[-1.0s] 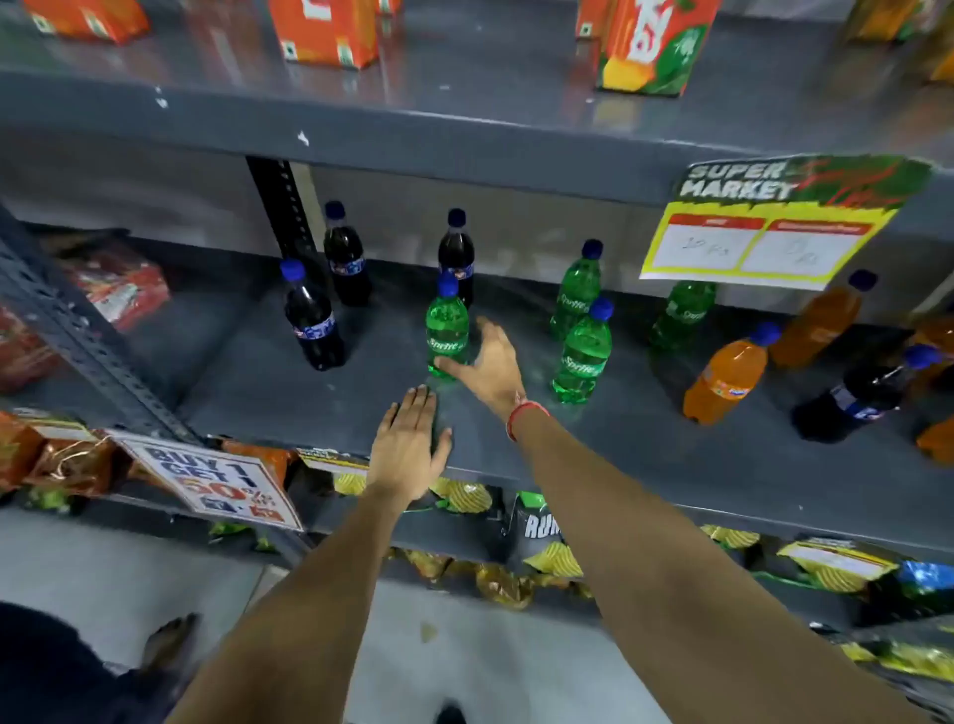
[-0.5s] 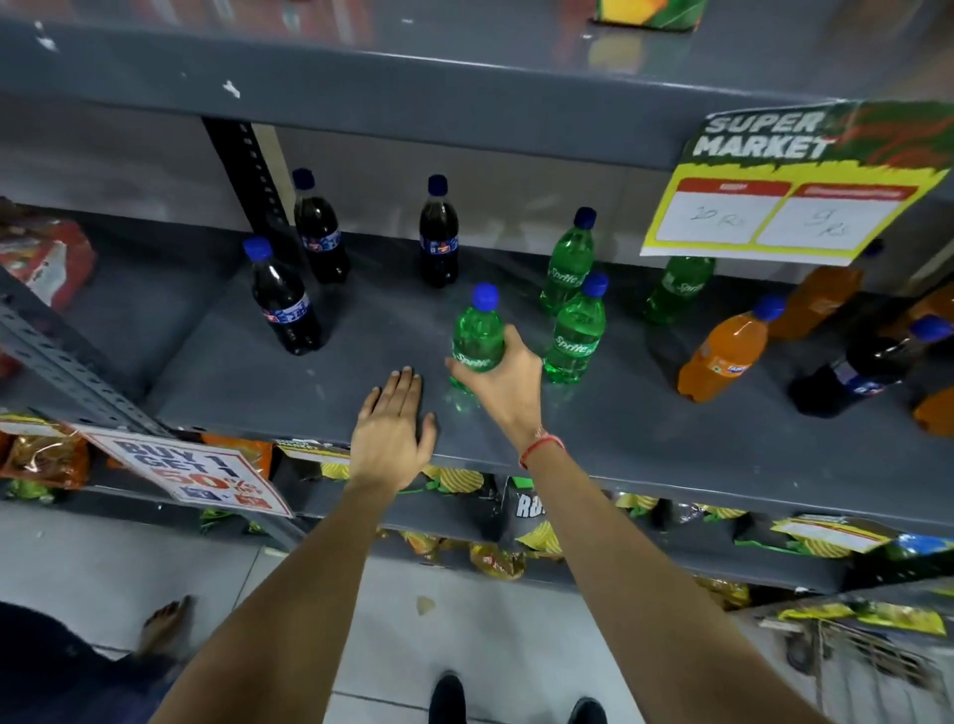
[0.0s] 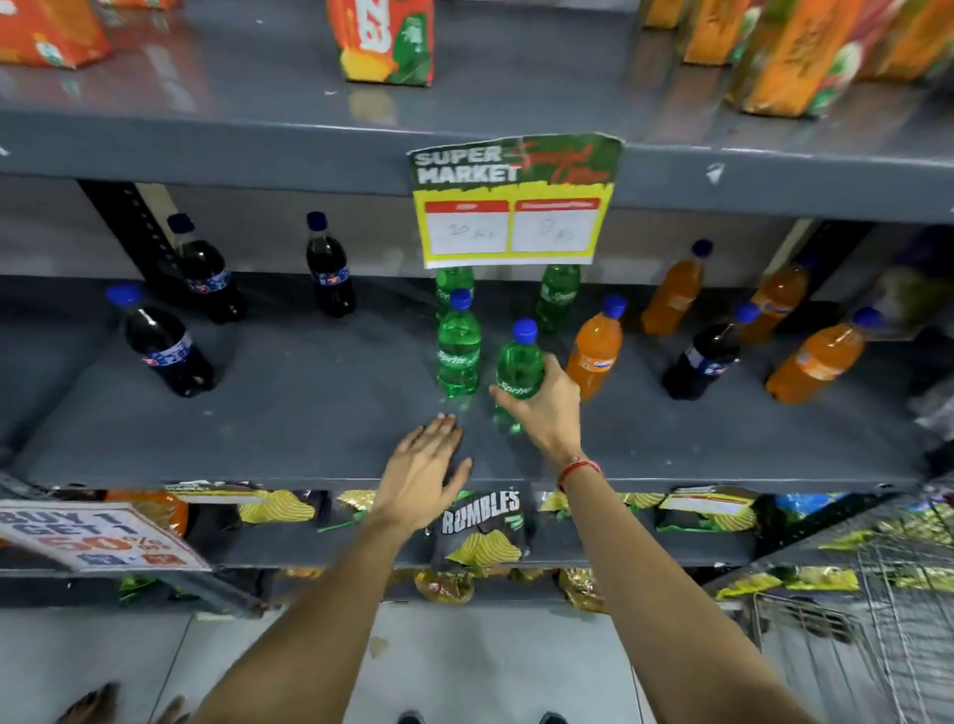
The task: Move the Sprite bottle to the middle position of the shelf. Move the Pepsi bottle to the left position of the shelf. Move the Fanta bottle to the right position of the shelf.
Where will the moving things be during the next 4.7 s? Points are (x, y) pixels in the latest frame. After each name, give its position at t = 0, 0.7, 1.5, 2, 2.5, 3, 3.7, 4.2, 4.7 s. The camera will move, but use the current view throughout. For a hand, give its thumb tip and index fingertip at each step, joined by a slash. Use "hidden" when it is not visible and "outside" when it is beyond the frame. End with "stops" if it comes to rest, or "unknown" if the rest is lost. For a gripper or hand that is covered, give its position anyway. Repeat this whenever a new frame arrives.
dark Pepsi bottle: (707, 355) (717, 351) (513, 400) (334, 331) (330, 335) (323, 341) (312, 345) stops
orange Fanta bottle: (595, 349) (595, 349) (595, 349) (595, 349) (595, 349) (595, 349) (595, 349) (599, 347) (678, 351)
left hand: (465, 458)/(448, 437) (474, 452)/(458, 425) (464, 454)/(452, 427) (287, 429)/(279, 413) (285, 430)/(277, 411) (285, 429)/(276, 410) (472, 436)/(465, 421) (522, 449)/(500, 426) (516, 451)/(495, 431)
right hand: (492, 387)/(523, 369) (671, 376)/(722, 361) (475, 432)/(510, 402) (314, 370)/(348, 350) (321, 381)/(341, 349) (312, 389)/(343, 356) (522, 426)/(538, 418) (567, 385)/(600, 358) (645, 384)/(667, 367)

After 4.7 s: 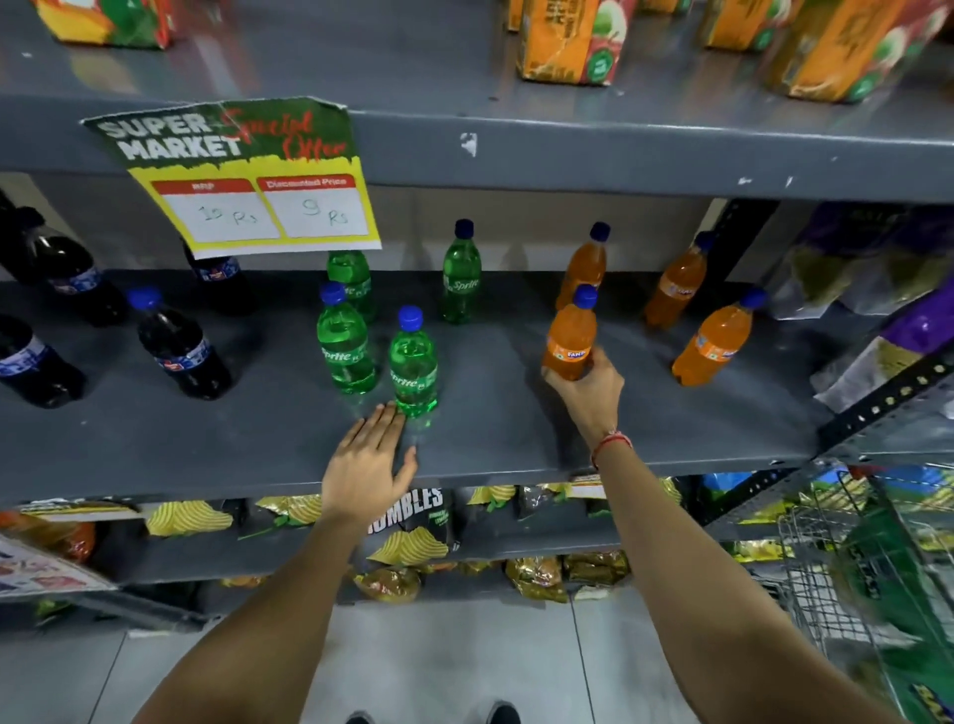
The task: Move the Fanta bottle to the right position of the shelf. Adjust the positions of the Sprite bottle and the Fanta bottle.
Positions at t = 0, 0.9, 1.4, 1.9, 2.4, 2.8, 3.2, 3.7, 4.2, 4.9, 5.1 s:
green Sprite bottle: (413, 366) (413, 366) (413, 366) (418, 362) (479, 339) stops
orange Fanta bottle: (571, 337) (619, 337) (618, 338) (618, 338) (618, 338) (618, 338) (618, 338) (618, 338) (622, 332) (613, 335) (615, 338)
right hand: (543, 371)/(566, 354) (587, 369)/(617, 357) (589, 381)/(619, 375) (397, 397)/(428, 380) (460, 381)/(478, 356) (452, 383)/(481, 364) (457, 385)/(476, 370) (500, 376)/(533, 360) (602, 389)/(612, 393) (580, 364)/(614, 359) (575, 369)/(619, 370)

